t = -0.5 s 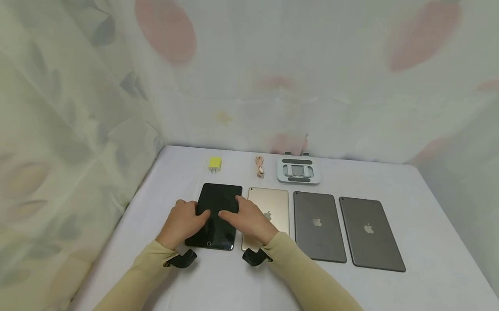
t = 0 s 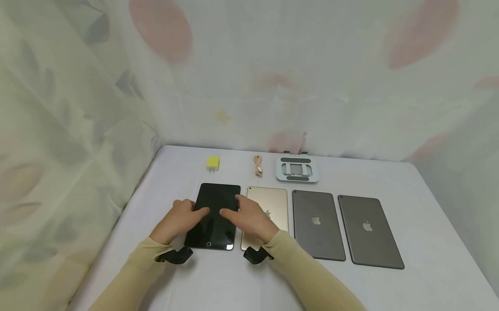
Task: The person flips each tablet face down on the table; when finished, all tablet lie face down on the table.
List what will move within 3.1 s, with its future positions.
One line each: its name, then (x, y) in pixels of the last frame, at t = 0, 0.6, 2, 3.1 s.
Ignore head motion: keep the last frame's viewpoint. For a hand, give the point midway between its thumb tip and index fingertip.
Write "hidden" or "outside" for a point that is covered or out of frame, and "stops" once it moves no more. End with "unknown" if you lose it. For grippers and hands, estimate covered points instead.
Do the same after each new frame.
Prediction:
dark gray tablet: (214, 216) (214, 212) (225, 207) (226, 206)
left hand: (195, 210) (196, 198) (211, 185) (214, 185)

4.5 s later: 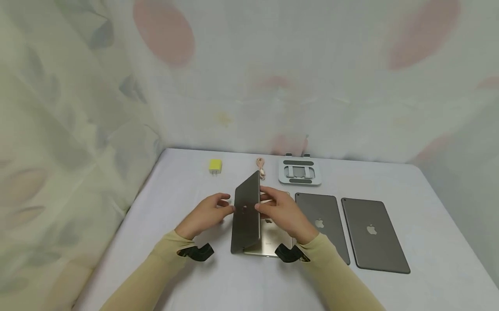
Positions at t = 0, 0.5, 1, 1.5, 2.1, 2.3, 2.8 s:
dark gray tablet: (246, 212) (248, 213) (240, 216) (232, 217) (226, 217) stops
left hand: (226, 203) (226, 204) (221, 203) (217, 202) (209, 200) stops
right hand: (249, 197) (254, 199) (248, 204) (243, 207) (239, 210) (238, 212) (235, 215)

